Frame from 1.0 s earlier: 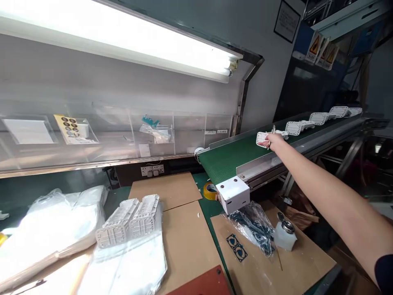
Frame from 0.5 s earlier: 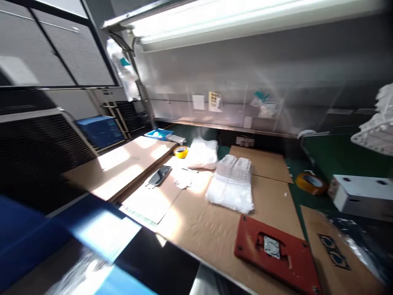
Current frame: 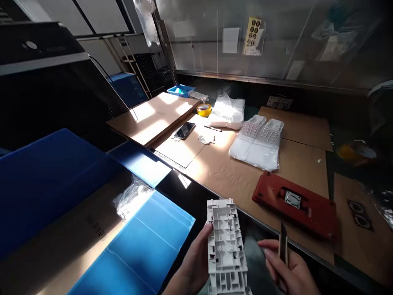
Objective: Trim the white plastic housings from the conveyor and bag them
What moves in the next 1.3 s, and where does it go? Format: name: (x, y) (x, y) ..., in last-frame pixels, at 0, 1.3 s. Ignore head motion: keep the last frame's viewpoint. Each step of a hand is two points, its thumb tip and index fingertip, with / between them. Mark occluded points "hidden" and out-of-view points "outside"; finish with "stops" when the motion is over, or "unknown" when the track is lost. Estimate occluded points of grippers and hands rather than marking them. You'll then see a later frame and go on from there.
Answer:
white plastic housing: (225, 246) (250, 272)
left hand: (216, 220)/(229, 218) (238, 236)/(254, 244)

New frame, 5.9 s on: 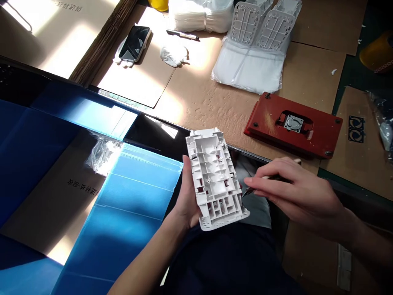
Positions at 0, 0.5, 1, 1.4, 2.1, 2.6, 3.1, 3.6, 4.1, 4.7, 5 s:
white plastic housing: (215, 178) (221, 181) (223, 183) (222, 182) (228, 184) (226, 187) (226, 192) (227, 204) (180, 166) (166, 169) (169, 167)
slim craft knife: (270, 177) (247, 173) (247, 174) (247, 177) (259, 185) (259, 186) (261, 189) (262, 176) (265, 184) (249, 191) (252, 186)
left hand: (186, 156)/(226, 159) (200, 159)/(235, 161) (203, 159)/(237, 166) (202, 159)/(235, 165) (235, 209)/(226, 159) (234, 213)/(226, 162) (237, 216)/(226, 164) (233, 195)/(230, 172) (199, 176)/(183, 148) (201, 183)/(180, 156) (203, 179)/(185, 153)
right hand: (261, 190)/(245, 182) (241, 254)/(217, 214) (238, 248)/(220, 213) (239, 244)/(221, 206) (240, 195)/(235, 165) (239, 197)/(234, 167) (240, 202)/(235, 170) (244, 171)/(233, 165) (254, 184)/(249, 164) (235, 196)/(239, 171) (236, 194)/(242, 167)

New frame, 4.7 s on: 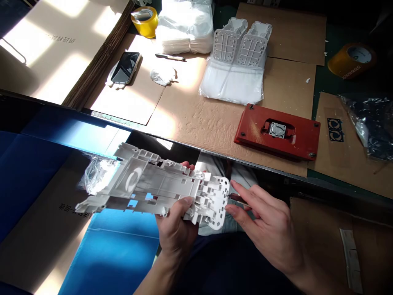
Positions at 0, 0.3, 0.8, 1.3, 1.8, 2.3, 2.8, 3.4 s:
white plastic housing: (160, 187) (162, 186) (161, 185) (155, 178) (193, 187) hidden hidden (226, 229)
slim craft knife: (241, 201) (243, 196) (239, 199) (236, 216) (255, 200) (271, 169) (267, 170) (247, 184)
left hand: (194, 198)/(173, 173) (196, 193)/(178, 169) (195, 191)/(175, 168) (188, 184)/(164, 164) (177, 179)/(192, 168) unknown
right hand: (228, 208)/(231, 181) (229, 206)/(233, 178) (223, 218)/(232, 184) (226, 222)/(223, 210) (247, 202)/(244, 191) (247, 203)/(233, 179) (245, 202)/(235, 182) (236, 187)/(234, 188)

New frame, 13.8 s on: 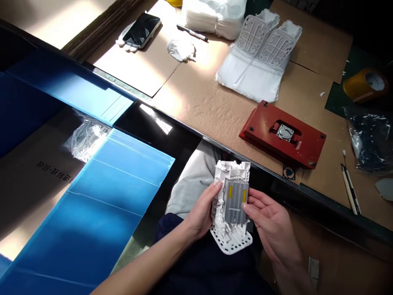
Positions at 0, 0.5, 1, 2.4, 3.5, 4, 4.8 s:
white plastic housing: (231, 205) (230, 205) (225, 215) (215, 222) (264, 204) (236, 211) (218, 192)
metal plate with yellow strips: (236, 202) (234, 199) (227, 206) (217, 219) (268, 203) (239, 205) hidden
black square fan gasket: (289, 173) (289, 173) (289, 173) (289, 173) (289, 173) (288, 165) (219, 194)
left hand: (223, 181)/(234, 179) (223, 180)/(237, 179) (225, 194)/(229, 189) (227, 212)/(219, 197) (285, 204)/(281, 188) (250, 200)/(242, 186) (225, 199)/(215, 192)
right hand: (244, 203)/(244, 188) (241, 203)/(246, 193) (233, 209)/(229, 196) (268, 205)/(256, 200) (314, 164)/(306, 161) (300, 164)/(295, 162) (234, 200)/(244, 177)

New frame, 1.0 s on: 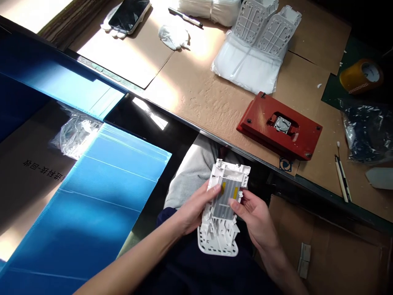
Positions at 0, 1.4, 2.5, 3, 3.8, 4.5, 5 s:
white plastic housing: (223, 207) (214, 215) (261, 196) (235, 204) (217, 186) stops
metal plate with yellow strips: (226, 199) (216, 212) (266, 195) (238, 198) hidden hidden hidden
black square fan gasket: (286, 165) (286, 165) (286, 165) (285, 157) (218, 188) (220, 187) (222, 187)
left hand: (223, 188)/(227, 182) (226, 205)/(218, 191) (282, 196)/(278, 180) (248, 192)/(240, 179) (224, 192)/(214, 186) (222, 192)/(217, 187) (222, 189)/(216, 186)
right hand: (231, 202)/(227, 189) (266, 197)/(255, 193) (311, 156)/(303, 153) (297, 156)/(292, 155) (233, 193)/(243, 170) (234, 189)/(244, 169) (236, 189)/(246, 170)

